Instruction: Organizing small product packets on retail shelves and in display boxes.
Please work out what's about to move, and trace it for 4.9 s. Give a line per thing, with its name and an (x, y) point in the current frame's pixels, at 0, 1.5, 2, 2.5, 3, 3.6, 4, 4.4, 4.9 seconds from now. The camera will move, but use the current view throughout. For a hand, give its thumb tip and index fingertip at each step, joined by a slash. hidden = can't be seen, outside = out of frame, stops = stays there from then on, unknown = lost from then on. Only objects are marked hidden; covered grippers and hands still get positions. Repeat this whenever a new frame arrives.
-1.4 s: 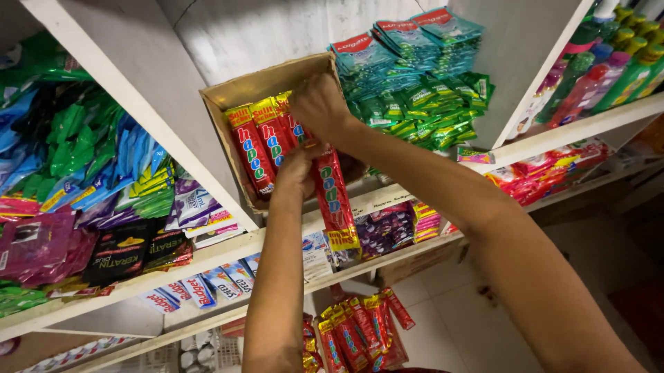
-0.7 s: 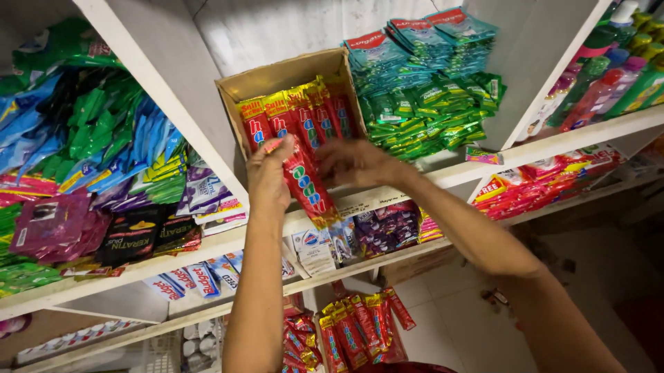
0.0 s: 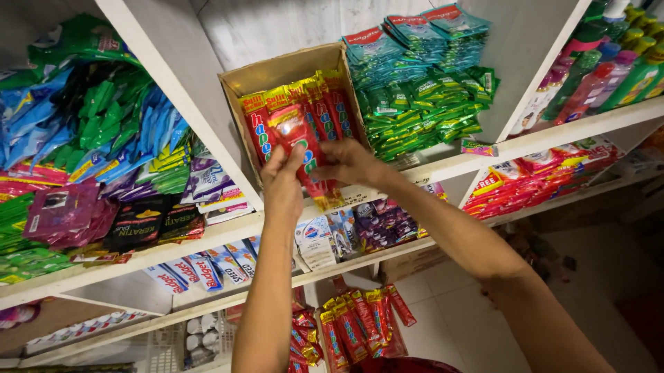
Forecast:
red Hapee toothpaste sachet: (305, 155) (287, 170) (259, 171) (295, 150) (266, 118) (283, 129) stops
left hand: (301, 147)/(297, 135) (273, 159)/(272, 151) (240, 176)/(232, 160) (269, 197)/(259, 189) (287, 205)/(279, 191) (301, 206)/(290, 190) (329, 164)/(326, 156) (340, 164)/(333, 148) (319, 170)/(333, 156)
right hand: (314, 176)/(318, 170) (335, 140)/(333, 136) (329, 205)/(312, 181) (329, 106)/(328, 105) (273, 77)/(277, 71) (277, 123)/(267, 104) (312, 85)/(309, 77) (304, 81)/(301, 78) (303, 83)/(299, 73)

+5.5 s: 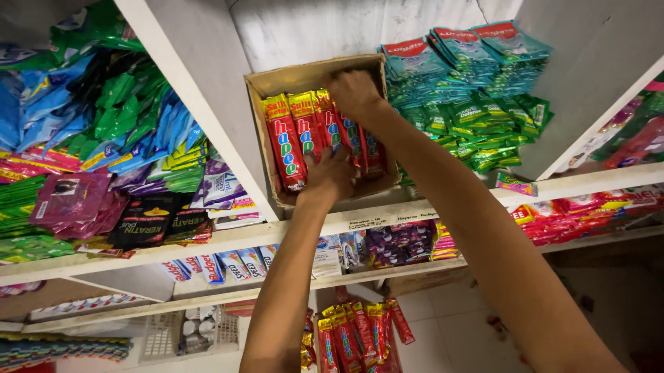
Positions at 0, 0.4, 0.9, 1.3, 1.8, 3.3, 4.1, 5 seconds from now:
red Hapee toothpaste sachet: hidden hidden hidden hidden hidden hidden (317, 357) (297, 349)
strip of red Hapee toothpaste sachets: hidden hidden hidden hidden hidden hidden (319, 336) (313, 361)
left hand: (356, 181)/(356, 170) (340, 190)/(335, 174) (343, 194)/(329, 186) (345, 242)/(338, 217) (362, 355)/(357, 334) outside outside outside
right hand: (336, 91)/(330, 80) (333, 106)/(327, 93) (300, 156)/(292, 137) (298, 193)/(287, 158) (315, 198)/(317, 154) outside (329, 354)/(324, 336) (316, 356)/(312, 347)

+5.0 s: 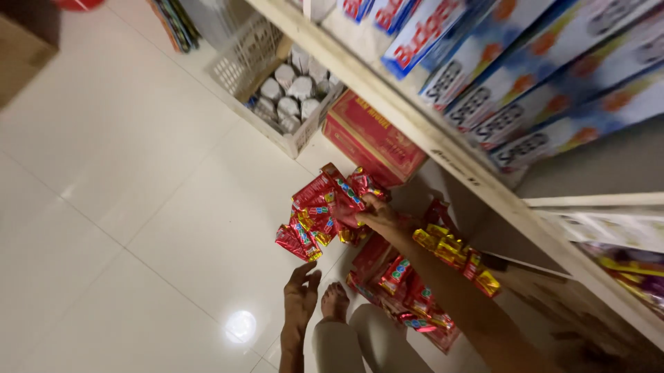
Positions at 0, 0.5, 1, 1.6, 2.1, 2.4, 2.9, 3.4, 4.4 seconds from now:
red Hapee toothpaste sachet: (344, 190) (405, 160) hidden hidden hidden hidden hidden hidden hidden
strip of red Hapee toothpaste sachets: (349, 216) (394, 245) hidden hidden hidden hidden hidden hidden hidden
left hand: (318, 274)/(314, 262) (409, 254)/(396, 225) unknown
right hand: (357, 215)/(359, 203) (419, 252)/(423, 213) unknown

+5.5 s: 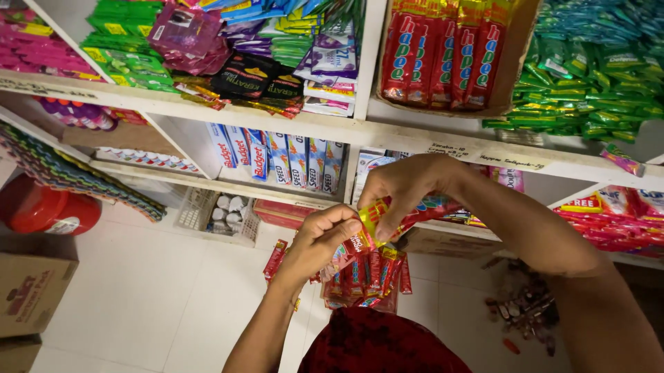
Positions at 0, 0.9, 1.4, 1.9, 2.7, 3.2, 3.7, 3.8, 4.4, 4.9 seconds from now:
red Hapee toothpaste sachet: (407, 216) (408, 213) (418, 210) (420, 211) (414, 183) (375, 182) (369, 172) (367, 171) (446, 12) (373, 45)
strip of red Hapee toothpaste sachets: (345, 252) (345, 248) (343, 246) (340, 246) (323, 244) (346, 242) (344, 231) (343, 230) (339, 224) (338, 226)
left hand: (359, 226)/(360, 232) (367, 227)/(372, 226) (367, 223)/(370, 224) (366, 226)/(371, 225) (340, 218)/(345, 216) (369, 215)/(375, 210) (360, 209)/(364, 204) (359, 206)/(363, 201) (347, 196)/(352, 188) (343, 203)/(346, 195)
right hand: (380, 240)/(372, 235) (384, 230)/(384, 228) (388, 226)/(391, 223) (387, 233)/(386, 227) (396, 172)/(389, 172) (367, 144)/(361, 138) (362, 163)/(363, 155) (360, 179)/(359, 168) (440, 8)/(441, 9) (370, 31)/(391, 31)

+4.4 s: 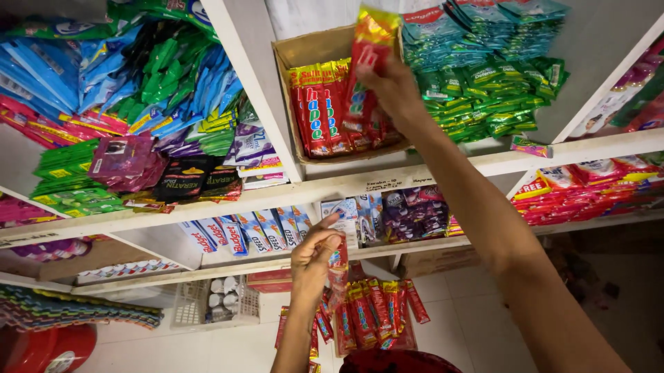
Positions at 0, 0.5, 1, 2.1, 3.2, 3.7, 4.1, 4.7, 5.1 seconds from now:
red Hapee toothpaste sachet: (366, 70) (322, 105) (329, 101) (337, 105) (333, 108) (336, 117) stops
strip of red Hapee toothpaste sachets: (337, 267) (337, 270) (336, 269) (335, 274) (343, 274) (342, 274) (344, 270) (336, 257) (329, 229)
left hand: (338, 240)/(339, 231) (336, 247)/(336, 238) (335, 246)/(336, 240) (337, 249)/(338, 243) (347, 248)/(351, 246) (346, 248)/(349, 244) (348, 246)/(350, 240) (336, 229)/(338, 221) (325, 195)/(327, 187)
right hand: (360, 69)/(362, 68) (316, 98)/(335, 92) (324, 91)/(322, 93) (337, 106)/(338, 96) (316, 143)/(334, 118) (334, 138)/(343, 126) (325, 159)/(348, 121) (337, 140)/(347, 121) (338, 242)/(325, 221)

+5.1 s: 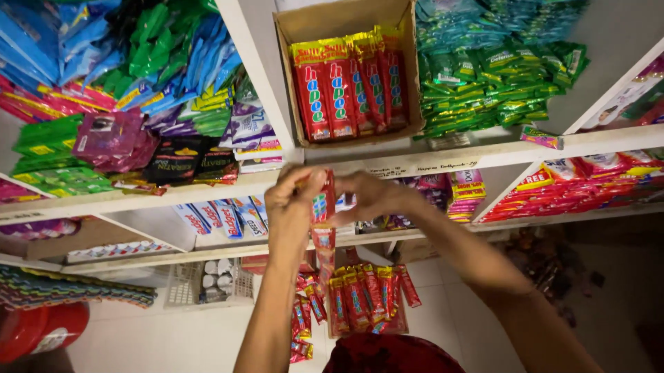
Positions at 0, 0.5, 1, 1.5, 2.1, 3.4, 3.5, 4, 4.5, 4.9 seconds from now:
strip of red Hapee toothpaste sachets: (324, 212) (317, 192) (312, 218) (310, 249) (332, 278) (339, 278) (338, 278) (339, 275) (339, 273) (339, 269)
left hand: (321, 176)/(323, 169) (299, 151)/(305, 138) (316, 250)/(326, 238) (301, 247)/(310, 244) (326, 262)/(331, 264) (333, 267)/(336, 272) (333, 267)/(336, 271) (338, 270)/(339, 265) (347, 277)/(352, 269) (348, 282)/(350, 277)
right hand: (332, 226)/(319, 203) (319, 237)/(314, 233) (317, 213)/(309, 205) (326, 222)/(330, 233) (339, 279)/(327, 269) (341, 267)/(354, 261) (340, 268)/(350, 266) (353, 271)/(351, 262) (355, 278)/(350, 274) (362, 278)/(360, 265)

